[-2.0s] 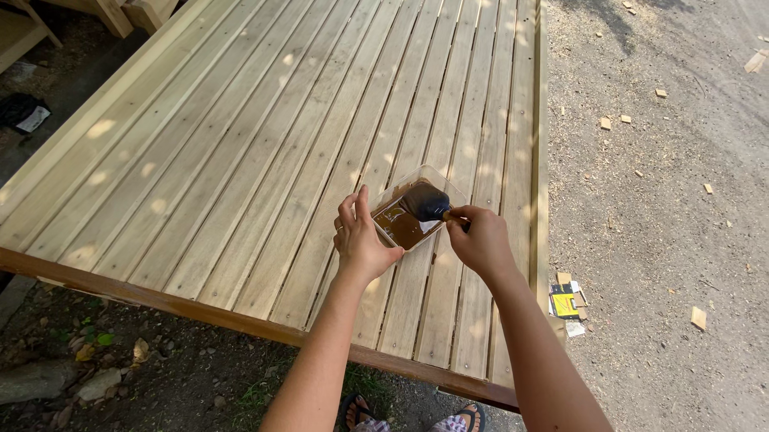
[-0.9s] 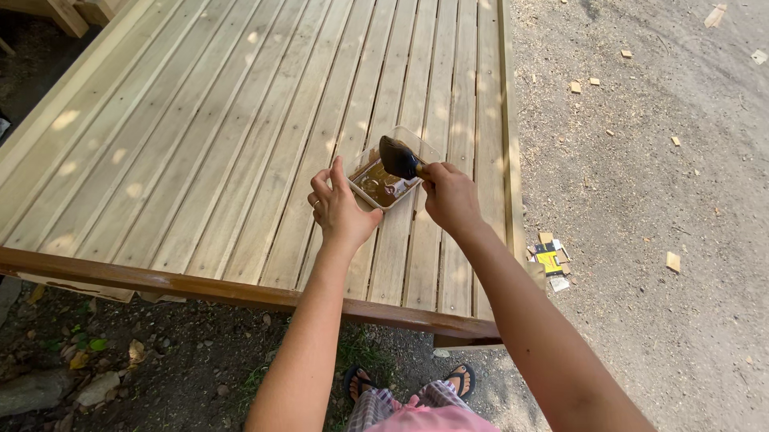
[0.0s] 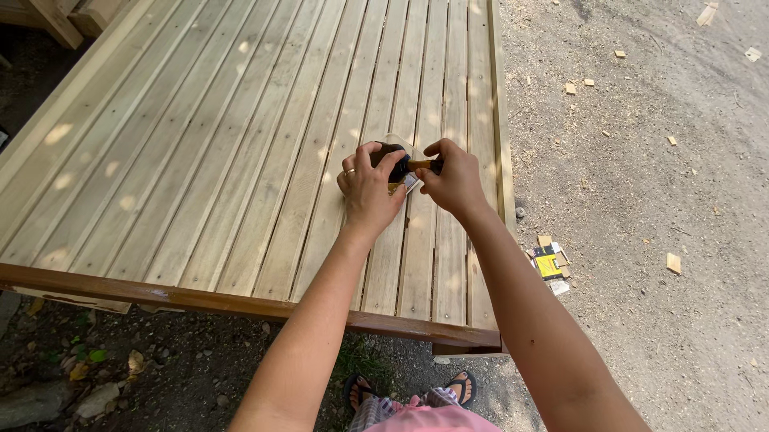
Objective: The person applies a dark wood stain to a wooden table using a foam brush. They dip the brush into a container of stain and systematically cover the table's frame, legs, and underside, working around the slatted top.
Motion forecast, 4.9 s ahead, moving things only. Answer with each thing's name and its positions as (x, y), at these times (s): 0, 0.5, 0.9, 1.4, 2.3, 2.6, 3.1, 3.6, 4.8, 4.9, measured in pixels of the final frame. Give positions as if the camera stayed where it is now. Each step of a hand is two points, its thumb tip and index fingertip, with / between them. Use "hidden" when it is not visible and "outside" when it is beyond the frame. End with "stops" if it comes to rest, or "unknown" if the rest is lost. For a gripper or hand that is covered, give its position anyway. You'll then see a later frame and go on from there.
paintbrush with orange and black handle: (406, 166) (397, 166) (396, 162) (399, 153) (417, 147) (526, 182) (547, 309) (484, 321) (474, 358) (475, 351)
left hand: (403, 191)/(401, 155) (411, 170)/(410, 157) (411, 166)/(406, 156) (402, 157)/(401, 145) (367, 178)/(359, 150) (389, 208)/(383, 179) (435, 293)/(431, 262) (418, 321)/(411, 292) (416, 337)/(402, 304) (416, 337)/(401, 304)
right hand: (420, 170)/(429, 154) (434, 159)/(442, 125) (446, 164)/(432, 137) (384, 160)/(396, 150) (408, 138)/(414, 139) (541, 174)/(532, 181) (550, 303)/(548, 299) (499, 313)/(492, 313) (465, 354)/(479, 344) (466, 350)/(479, 342)

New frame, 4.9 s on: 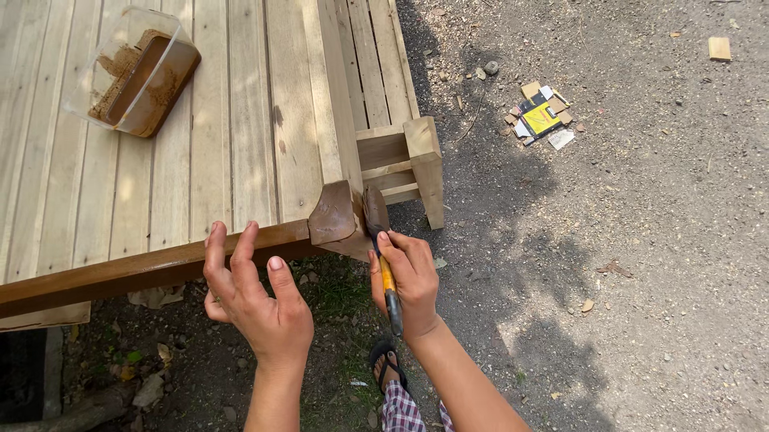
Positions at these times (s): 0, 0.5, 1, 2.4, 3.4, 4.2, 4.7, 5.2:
paintbrush with orange and black handle: (381, 250) (377, 226) (382, 260) (394, 254) (393, 250) (391, 238) (393, 224) (386, 235)
left hand: (274, 259)/(255, 226) (302, 246)/(283, 213) (305, 247)/(287, 215) (334, 269)/(316, 238) (347, 213)/(335, 212) stops
right hand: (374, 252)/(378, 238) (375, 241)/(380, 225) (377, 258)/(382, 244) (390, 255)/(394, 245) (391, 251)/(394, 243) (385, 240)/(389, 232) (386, 226)/(388, 216) (381, 240)/(386, 233)

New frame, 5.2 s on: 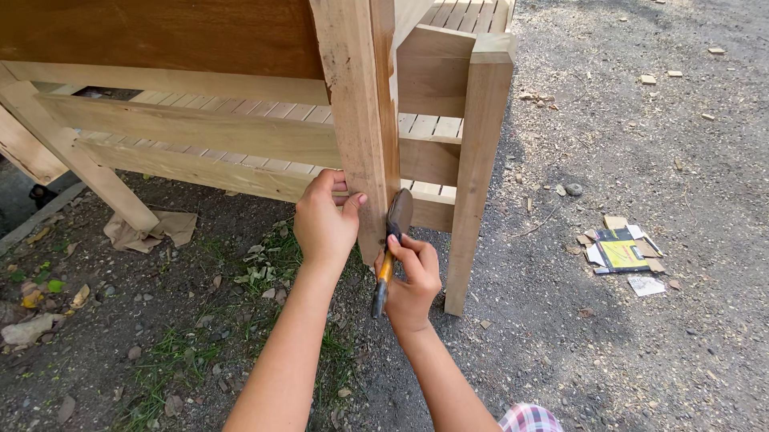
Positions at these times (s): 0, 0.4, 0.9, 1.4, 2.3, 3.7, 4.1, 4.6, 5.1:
paintbrush with orange and black handle: (392, 244) (390, 261) (397, 258) (397, 243) (408, 255) (388, 297) (398, 276) (395, 248) (402, 243)
left hand: (362, 194)/(349, 181) (372, 229)/(357, 216) (375, 232)/(358, 223) (373, 232)/(356, 223) (376, 231)/(357, 223) (379, 241)/(355, 226) (378, 241)/(353, 227) (371, 233)/(352, 218) (365, 196)/(346, 174)
right hand: (383, 250)/(394, 238) (382, 270)/(393, 260) (383, 268)/(394, 255) (393, 254)/(402, 242) (402, 255)/(410, 244) (380, 292)/(389, 286) (390, 280)/(399, 272) (388, 248)/(396, 242) (391, 248)/(397, 240)

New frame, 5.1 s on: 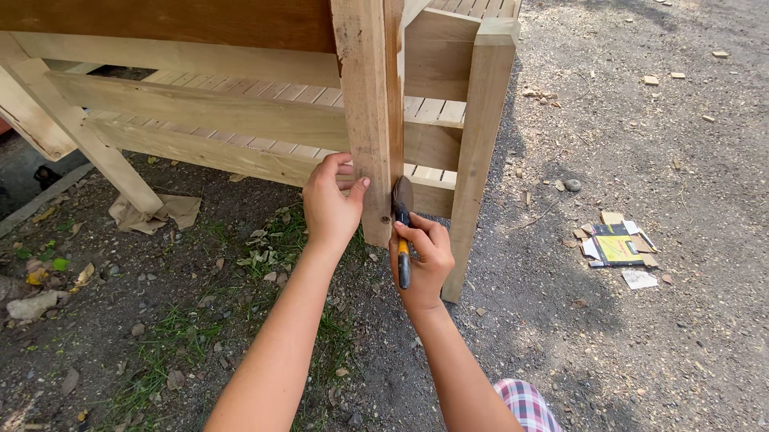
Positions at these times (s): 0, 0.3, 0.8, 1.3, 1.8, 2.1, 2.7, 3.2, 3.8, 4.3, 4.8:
paintbrush with orange and black handle: (402, 226) (392, 231) (403, 210) (405, 222) (415, 64) (411, 109) (404, 59) (400, 18) outside (432, 28) outside
left hand: (368, 179)/(351, 158) (377, 183)/(350, 155) (379, 188)/(351, 162) (378, 188)/(352, 165) (348, 128)/(336, 99) (347, 124)/(338, 96) (339, 123)/(334, 95) (332, 104)/(327, 76) (291, 104)/(281, 75) (311, 106)/(300, 78) (316, 89)/(304, 58)
right hand: (392, 231)/(398, 223) (386, 233)/(393, 225) (393, 220)/(398, 211) (398, 221)/(403, 212) (406, 80)/(413, 67) (401, 121)/(407, 111) (396, 84)/(403, 69) (391, 36)/(399, 18) outside (421, 34)/(430, 18) outside

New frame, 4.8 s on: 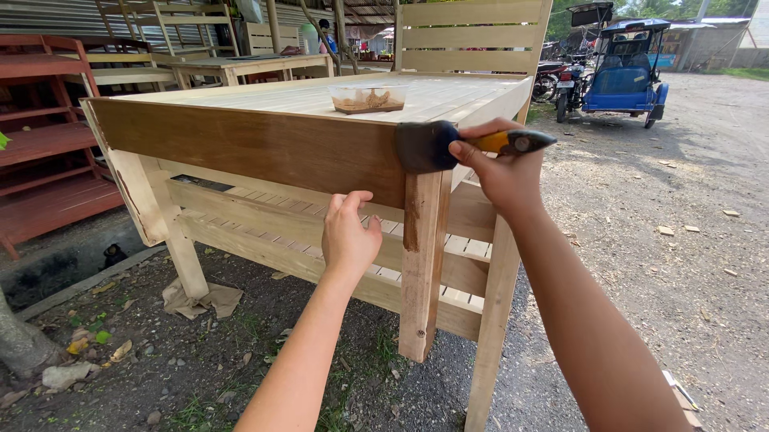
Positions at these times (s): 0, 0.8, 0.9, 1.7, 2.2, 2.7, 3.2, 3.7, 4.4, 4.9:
paintbrush with orange and black handle: (466, 145) (471, 198) (485, 140) (478, 199) (486, 174) (491, 181) (465, 202) (473, 195) (447, 303) (444, 309)
left hand: (374, 221)/(370, 199) (375, 219)/(372, 198) (378, 213)/(373, 192) (373, 215)/(368, 193) (374, 215)/(369, 193) (363, 222)/(359, 199) (383, 226)/(379, 203) (384, 235)/(381, 214) (382, 275)/(378, 253) (386, 283)/(381, 262)
right hand: (454, 155)/(464, 145) (468, 195)/(474, 183) (472, 148)/(480, 137) (481, 194)/(487, 184) (490, 171)/(496, 160) (495, 175)/(503, 165) (455, 215)/(452, 207) (476, 214)/(470, 207) (455, 312)/(446, 311) (444, 313)/(437, 303)

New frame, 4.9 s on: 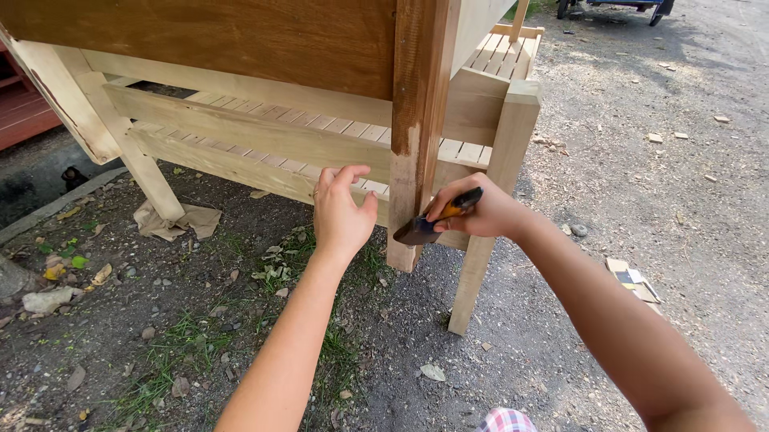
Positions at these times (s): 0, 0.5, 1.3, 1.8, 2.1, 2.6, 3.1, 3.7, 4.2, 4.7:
paintbrush with orange and black handle: (435, 220) (501, 132) (434, 243) (429, 255) (431, 281) (448, 260) (463, 254) (437, 300) (437, 307) (446, 217)
left hand: (371, 195)/(366, 172) (371, 196)/(366, 172) (388, 232)/(380, 206) (378, 233)/(372, 206) (374, 237)/(367, 210) (374, 235)/(366, 208) (383, 234)/(375, 208) (388, 239)/(381, 213) (383, 240)/(375, 213) (377, 220)/(366, 196)
right hand: (434, 223)/(428, 213) (491, 148)/(492, 134) (433, 257)/(430, 245) (432, 267)/(427, 257) (436, 290)/(427, 282) (446, 271)/(441, 262) (462, 266)/(458, 256) (429, 301)/(438, 299) (430, 310)/(439, 309) (436, 225)/(445, 216)

